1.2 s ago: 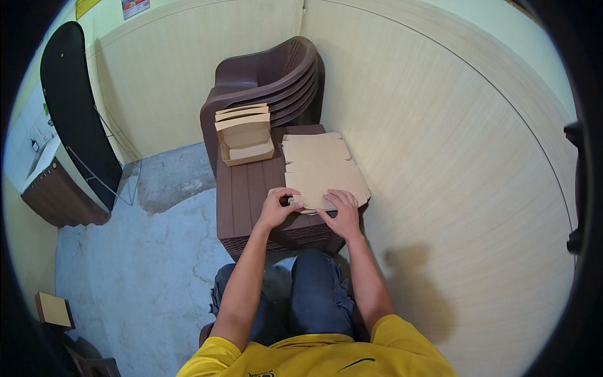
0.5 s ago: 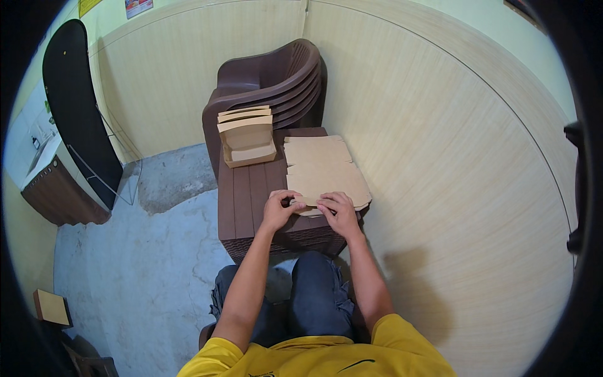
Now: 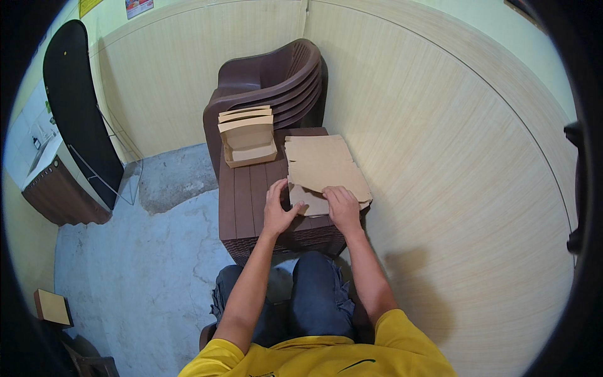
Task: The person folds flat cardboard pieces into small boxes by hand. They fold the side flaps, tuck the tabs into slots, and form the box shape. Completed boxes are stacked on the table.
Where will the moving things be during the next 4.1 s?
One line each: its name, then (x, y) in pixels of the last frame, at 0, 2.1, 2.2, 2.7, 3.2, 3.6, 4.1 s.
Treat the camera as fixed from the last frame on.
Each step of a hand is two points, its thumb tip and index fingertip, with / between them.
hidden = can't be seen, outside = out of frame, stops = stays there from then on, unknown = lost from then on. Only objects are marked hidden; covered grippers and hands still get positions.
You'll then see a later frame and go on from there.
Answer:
left hand: (301, 202)/(289, 182) (298, 207)/(291, 189) (298, 207)/(290, 188) (295, 202)/(289, 187) (295, 202)/(289, 187) (288, 203)/(286, 194) (310, 214)/(293, 192)
right hand: (326, 197)/(324, 189) (311, 209)/(309, 206) (311, 209)/(309, 206) (311, 205)/(311, 201) (312, 203)/(311, 199) (317, 211)/(315, 202) (363, 202)/(355, 186)

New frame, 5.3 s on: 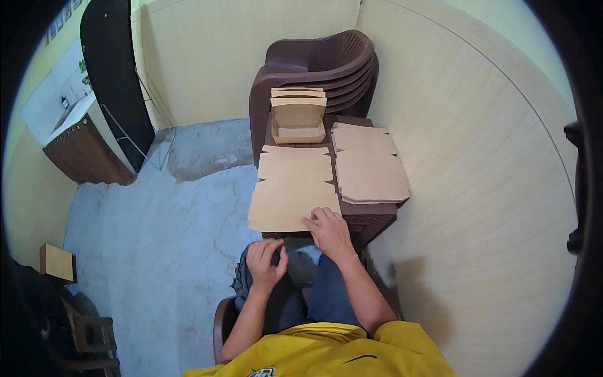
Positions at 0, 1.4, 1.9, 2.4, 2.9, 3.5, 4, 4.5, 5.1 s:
flat brown cardboard box blank: (295, 187) (296, 178) (295, 179) (294, 178) (295, 176) (295, 176) (295, 175) (295, 174) (295, 181)
left hand: (285, 249)/(281, 242) (281, 205)/(268, 185) (293, 213)/(289, 209) (282, 214)/(265, 199) (280, 210)/(248, 209) (270, 207)/(264, 205) (269, 208)/(253, 202) (264, 216)/(258, 210) (258, 226)/(261, 220)
right hand: (312, 230)/(305, 219) (311, 210)/(312, 198) (306, 228)/(305, 213) (327, 223)/(326, 212) (301, 223)/(299, 207) (317, 217)/(312, 205) (326, 222)/(324, 204) (330, 215)/(339, 191) (341, 214)/(333, 209)

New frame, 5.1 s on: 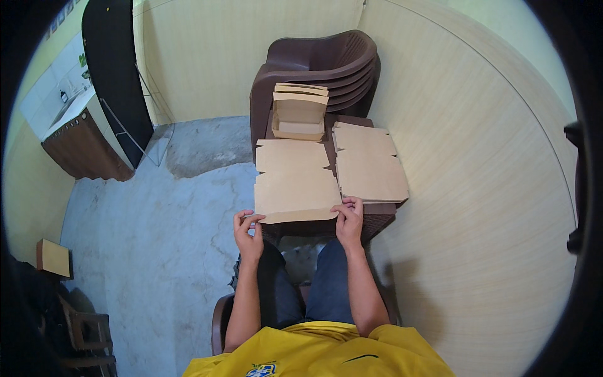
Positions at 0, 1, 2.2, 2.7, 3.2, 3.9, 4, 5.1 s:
left hand: (257, 223)/(261, 217) (274, 223)/(276, 210) (271, 215)/(273, 210) (269, 223)/(274, 214) (293, 208)/(294, 201) (313, 214)/(323, 201) stops
right hand: (341, 213)/(333, 208) (325, 217)/(333, 198) (325, 207)/(333, 201) (326, 209)/(334, 204) stops

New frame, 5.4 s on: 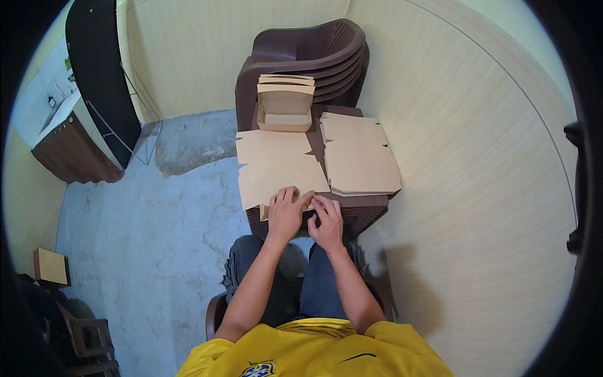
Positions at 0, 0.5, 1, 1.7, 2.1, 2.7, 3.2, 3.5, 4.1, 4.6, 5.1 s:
left hand: (300, 206)/(311, 192) (302, 208)/(311, 192) (301, 207)/(311, 194) (301, 206)/(311, 196) (301, 205)/(310, 194) (298, 198)/(298, 195) (277, 197)/(266, 172) (267, 201)/(259, 184) (261, 193)/(255, 189) (276, 195)/(275, 190) (277, 195)/(246, 184)
right hand: (316, 216)/(314, 200) (326, 220)/(328, 192) (324, 221)/(325, 189) (321, 220)/(325, 186) (316, 217)/(322, 182) (314, 201)/(313, 180) (316, 193)/(315, 180) (314, 190)/(314, 183) (311, 185)/(313, 175) (288, 203)/(283, 190) (294, 206)/(292, 193)

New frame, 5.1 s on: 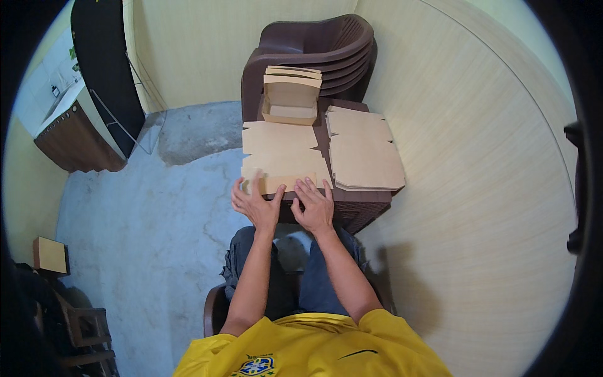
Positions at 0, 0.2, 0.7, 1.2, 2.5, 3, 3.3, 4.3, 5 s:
flat brown cardboard box blank: (284, 156) (283, 155) (283, 156) (259, 178) (269, 180) (265, 176) stops
left hand: (280, 187)/(250, 175) (278, 188)/(227, 181) (259, 185)/(234, 184) (263, 222)/(263, 222) (281, 222)/(285, 203) (287, 202)/(282, 199) (285, 201)/(280, 192) (290, 195)/(282, 189) (281, 199)/(280, 187)
right hand: (297, 199)/(296, 185) (306, 198)/(305, 185) (306, 201)/(307, 187) (303, 210)/(297, 183) (312, 219)/(301, 201) (306, 203)/(309, 196) (306, 197)/(311, 193) (294, 194)/(315, 172) (305, 193)/(319, 171)

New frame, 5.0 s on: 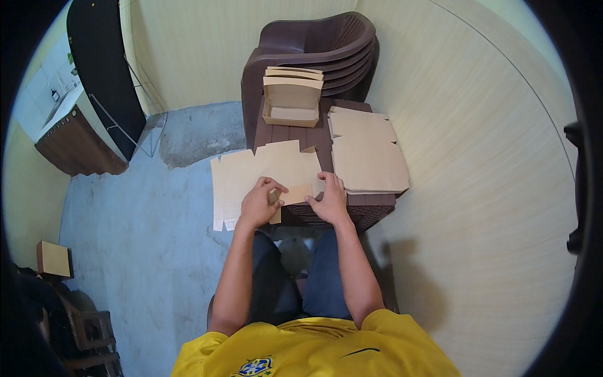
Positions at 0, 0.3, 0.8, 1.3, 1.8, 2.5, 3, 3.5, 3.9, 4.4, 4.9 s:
left hand: (283, 204)/(282, 191) (274, 163)/(266, 151) (282, 169)/(281, 136) (283, 168)/(280, 145) (281, 156)/(279, 151) (272, 168)/(282, 159) (278, 167)/(285, 158) (273, 162)/(280, 157) (274, 165)/(285, 155) (269, 165)/(278, 155) (263, 172)/(269, 157)
right hand: (308, 197)/(321, 175) (308, 184)/(319, 166) (295, 158)/(296, 138) (303, 156)/(300, 146) (304, 156)/(302, 151) (306, 173)/(301, 158) (300, 171)/(295, 154) (311, 169)/(306, 154) (308, 173)/(298, 154) (313, 170)/(304, 155) (328, 158)/(318, 146)

